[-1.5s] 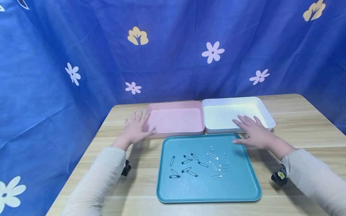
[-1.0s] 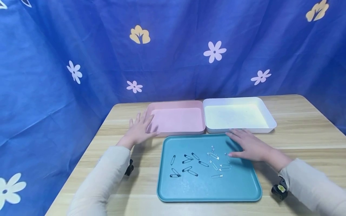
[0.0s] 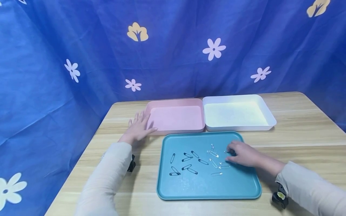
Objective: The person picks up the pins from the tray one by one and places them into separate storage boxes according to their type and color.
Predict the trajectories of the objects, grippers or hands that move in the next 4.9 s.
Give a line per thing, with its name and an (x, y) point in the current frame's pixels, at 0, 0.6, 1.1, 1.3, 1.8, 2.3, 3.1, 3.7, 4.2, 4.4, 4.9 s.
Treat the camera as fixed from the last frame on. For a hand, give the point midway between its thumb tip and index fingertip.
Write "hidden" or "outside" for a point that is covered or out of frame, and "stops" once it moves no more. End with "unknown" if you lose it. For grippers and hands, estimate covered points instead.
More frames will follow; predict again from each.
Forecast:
silver safety pin: (227, 154) (227, 154) (226, 154) (226, 154) (224, 149) (216, 137) (203, 125) (191, 120) (183, 117) (182, 117) (183, 122)
right hand: (218, 157) (220, 156) (222, 155) (222, 155) (219, 150) (210, 138) (196, 126) (185, 121) (177, 118) stops

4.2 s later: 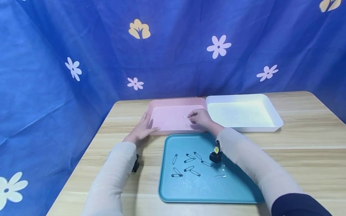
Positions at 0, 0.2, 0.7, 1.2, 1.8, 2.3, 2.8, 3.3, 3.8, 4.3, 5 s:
right hand: (180, 119) (179, 118) (179, 120) (177, 122) (177, 120) (178, 119) (181, 122) (187, 130) (196, 137) (209, 147) (219, 161)

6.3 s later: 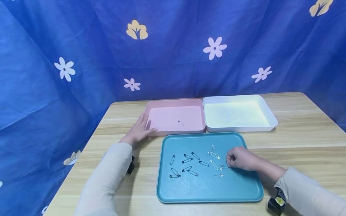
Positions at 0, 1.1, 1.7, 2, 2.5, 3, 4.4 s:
silver safety pin: (225, 166) (211, 143) (201, 129) (197, 124) (189, 120) (183, 118) (183, 120)
right hand: (221, 166) (205, 145) (195, 131) (191, 126) (184, 121) (178, 119) (176, 120)

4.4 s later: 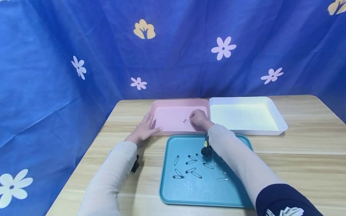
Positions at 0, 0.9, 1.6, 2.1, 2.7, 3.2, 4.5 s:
right hand: (182, 121) (185, 120) (196, 127) (204, 138) (217, 153) (223, 165) (225, 174)

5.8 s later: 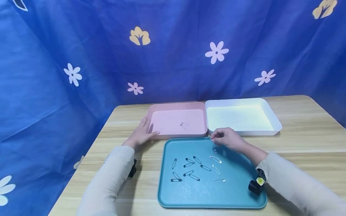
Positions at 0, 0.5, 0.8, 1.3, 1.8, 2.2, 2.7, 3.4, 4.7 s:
silver safety pin: (209, 139) (205, 130) (199, 123) (191, 118) (188, 117) (187, 119) stops
right hand: (203, 140) (198, 131) (193, 125) (185, 120) (183, 119) (181, 121) (183, 121) (184, 118) (197, 127)

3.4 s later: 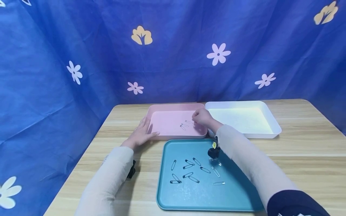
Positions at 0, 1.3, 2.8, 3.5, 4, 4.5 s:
silver safety pin: (217, 153) (217, 153) (217, 153) (216, 153) (216, 151) (214, 146)
right hand: (184, 119) (198, 128) (210, 156) (213, 155) (212, 153) (210, 147)

